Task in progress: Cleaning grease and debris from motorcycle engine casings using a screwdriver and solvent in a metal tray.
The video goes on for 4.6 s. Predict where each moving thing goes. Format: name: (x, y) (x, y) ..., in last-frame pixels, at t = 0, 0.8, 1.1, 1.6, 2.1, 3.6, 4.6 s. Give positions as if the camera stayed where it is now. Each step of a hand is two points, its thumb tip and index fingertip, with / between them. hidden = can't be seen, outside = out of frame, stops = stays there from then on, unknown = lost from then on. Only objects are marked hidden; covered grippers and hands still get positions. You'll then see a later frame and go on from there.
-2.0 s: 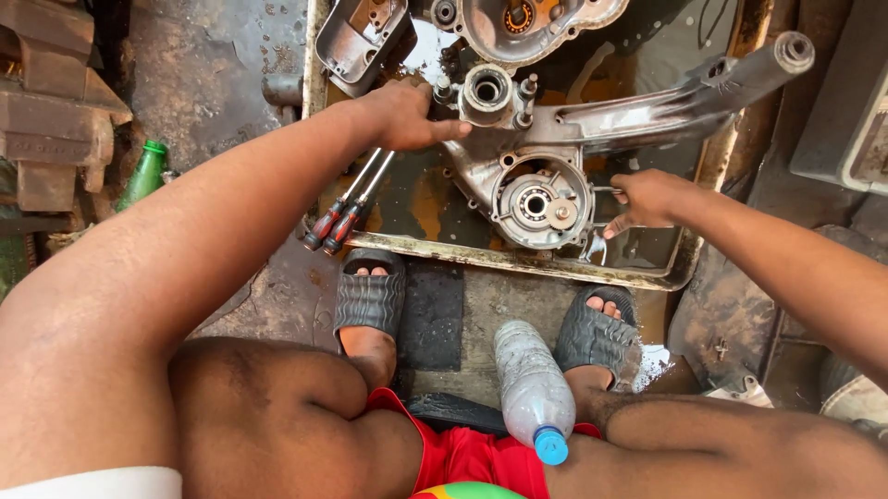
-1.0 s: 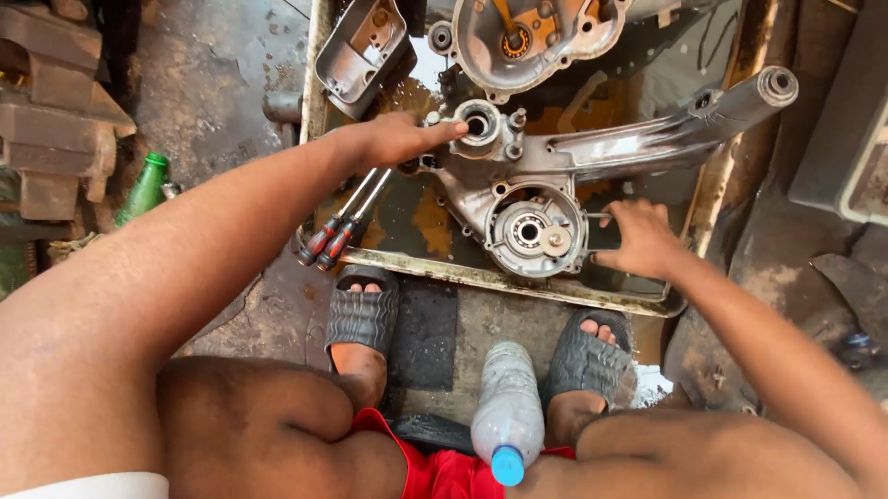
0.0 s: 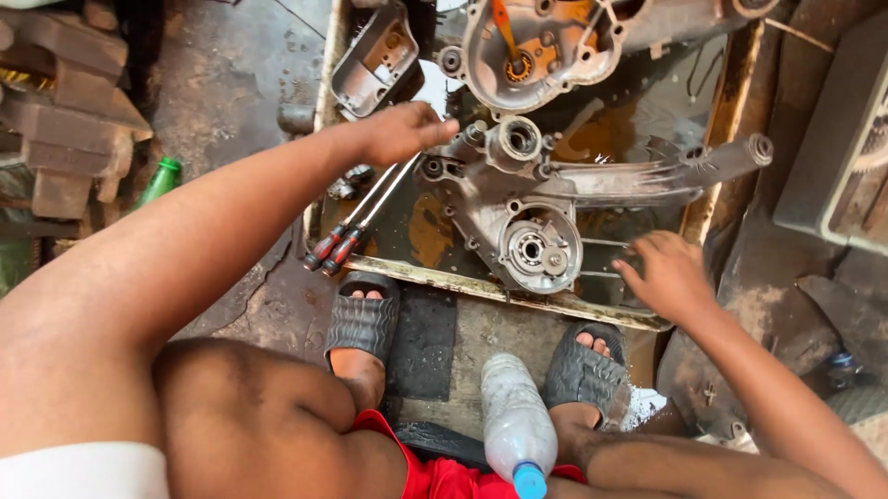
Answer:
silver engine casing with long arm: (541, 194) (541, 194) (541, 194) (540, 197) (534, 201) (522, 203) (539, 216)
small box-shaped metal cover with holes: (376, 65) (376, 65) (376, 62) (381, 74) (397, 112) (396, 133) (412, 143)
left hand: (461, 129)/(434, 132) (334, 87)/(337, 58) (333, 103)/(336, 64) (338, 112)/(342, 75) (367, 131)/(363, 141) (358, 136)/(354, 140) (382, 143)/(372, 143)
right hand: (617, 264)/(630, 256) (582, 157)/(603, 169) (575, 152)/(598, 189) (555, 155)/(574, 166) (587, 216)/(604, 196) (574, 221)/(605, 220) (579, 222)/(598, 196)

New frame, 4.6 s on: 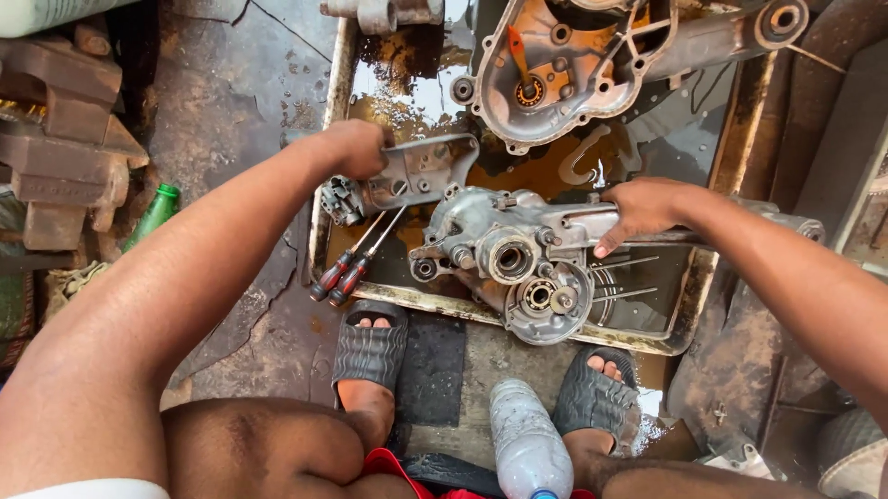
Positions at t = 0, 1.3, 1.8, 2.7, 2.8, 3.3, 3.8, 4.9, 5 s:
silver engine casing with long arm: (552, 244) (555, 241) (550, 239) (543, 241) (544, 242) (520, 220) (518, 221) (528, 233) (527, 246)
small box-shaped metal cover with holes: (422, 171) (532, 168) (537, 181) stops
left hand: (390, 170)/(379, 167) (492, 160)/(500, 159) (492, 185)/(457, 179) (470, 241)/(430, 224) (477, 243)/(428, 231) (450, 186)/(415, 176) (451, 189)/(417, 181) (473, 204)/(438, 198) (472, 204)/(439, 197)
right hand: (594, 249)/(610, 221) (590, 257)/(616, 223) (590, 254)/(612, 219) (580, 251)/(618, 224) (581, 258)/(615, 224) (570, 249)/(598, 221) (559, 243)/(587, 207) (602, 206)/(617, 183) (593, 189)/(609, 157)

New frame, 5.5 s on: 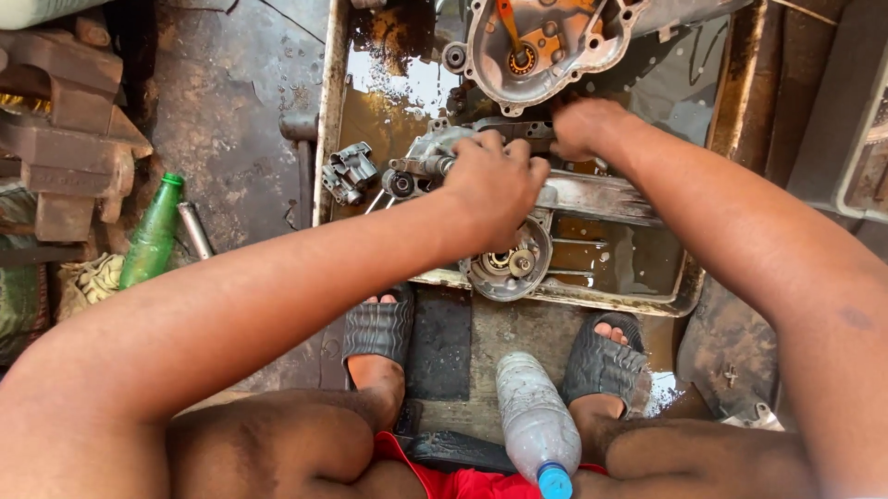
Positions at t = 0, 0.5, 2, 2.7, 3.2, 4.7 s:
silver engine casing with long arm: (538, 198) (532, 200) (526, 210) (540, 218) (551, 220) (536, 209)
small box-shaped metal cover with holes: (516, 134) (516, 134) (526, 149) (520, 148) (526, 154) (532, 151)
left hand: (517, 235)/(525, 167) (483, 127)/(440, 130) (478, 157)/(470, 148) (484, 148)/(482, 137) (492, 135)/(486, 129) (418, 158)/(434, 189)
right hand: (549, 154)/(569, 136) (610, 169)/(620, 162) (558, 243)/(561, 180) (591, 234)/(572, 191) (601, 240)/(588, 192) (573, 224)/(587, 175)

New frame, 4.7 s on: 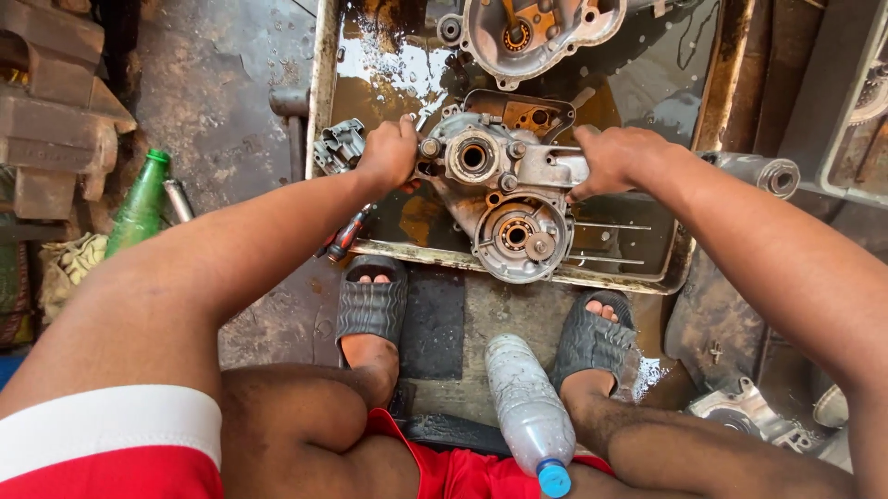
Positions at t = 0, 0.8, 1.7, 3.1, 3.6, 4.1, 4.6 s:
silver engine casing with long arm: (531, 179) (542, 188) (542, 185) (550, 179) (547, 174) (542, 193) (543, 188)
left hand: (413, 125)/(428, 158) (428, 118)/(424, 164) (414, 116)/(414, 165) (420, 108)/(422, 147) (410, 113)/(402, 135) (396, 169)/(393, 147) (456, 223)/(426, 143)
right hand: (568, 194)/(582, 146) (559, 285)/(543, 247) (792, 138)/(717, 154) (736, 158)/(735, 151) (724, 150)/(729, 137) (719, 168)/(716, 156) (726, 170)/(718, 165)

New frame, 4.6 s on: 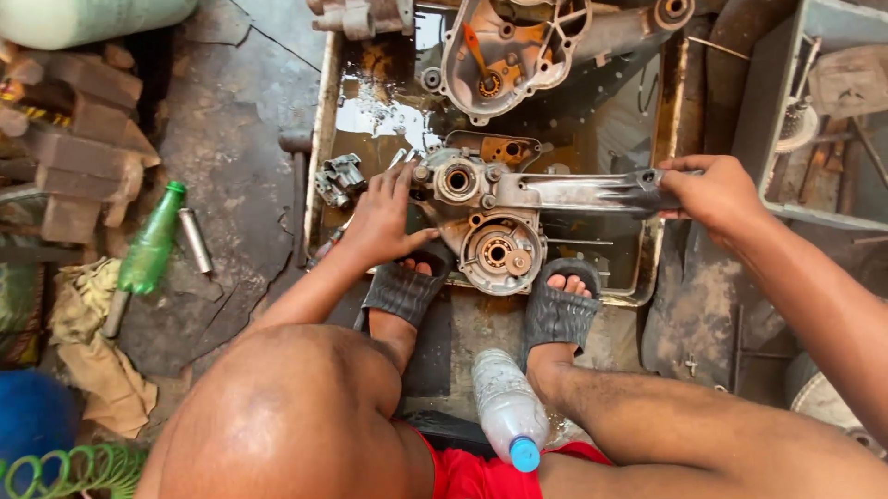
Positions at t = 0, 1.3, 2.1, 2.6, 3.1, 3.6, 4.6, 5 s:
silver engine casing with long arm: (511, 200) (492, 193) (493, 193) (497, 198) (493, 201) (498, 194) (474, 189) (467, 187)
left hand: (437, 233)/(410, 164) (398, 200)/(384, 173) (376, 173)/(382, 176) (380, 178)/(386, 185) (381, 178)/(388, 184) (392, 173)/(393, 175) (368, 173)/(351, 169) (361, 173)/(362, 177)
right hand: (659, 178)/(655, 176) (638, 169)/(623, 158) (627, 158)/(634, 156) outside/(495, 63) (546, 13)/(463, 76) (521, 179)/(489, 190) (665, 143)/(634, 155) (651, 136)/(630, 149)

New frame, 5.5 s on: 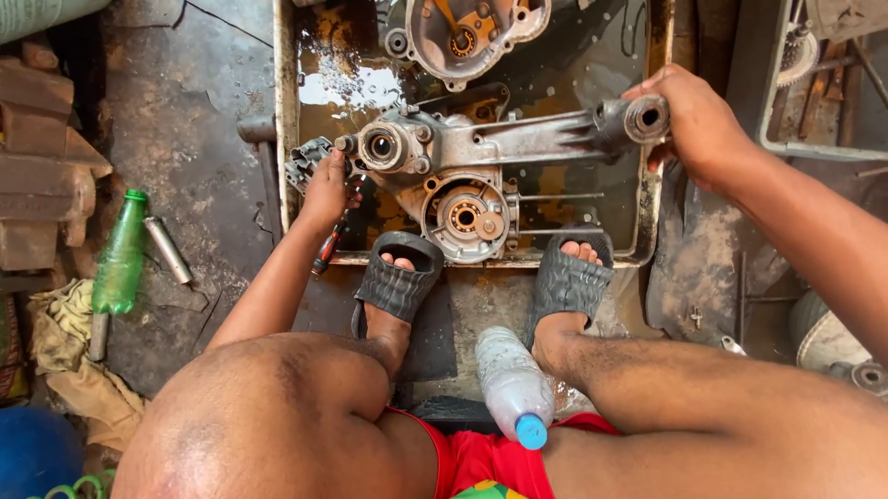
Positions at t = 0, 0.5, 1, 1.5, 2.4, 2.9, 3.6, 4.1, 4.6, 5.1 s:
clear plastic bottle with blue cap: (513, 385) (513, 385) (513, 385) (513, 385) (502, 369) (496, 311) (349, 227) (307, 221) stops
left hand: (337, 150)/(348, 156) (346, 147)/(352, 164) (339, 156)/(343, 172) (347, 162)/(333, 146) (445, 322)/(482, 289) (447, 356)/(492, 279) (371, 260)/(393, 188) (355, 215)/(371, 195) (360, 199)/(375, 188) (375, 192)/(380, 195)
right hand: (653, 86)/(636, 101) (674, 105)/(664, 116) (660, 113)/(641, 128) (692, 66)/(681, 77) (509, 434)/(510, 431) (531, 292)/(508, 258) (487, 243)/(480, 247) (439, 245)/(455, 241) (446, 216)/(453, 229) (438, 196)/(475, 224)

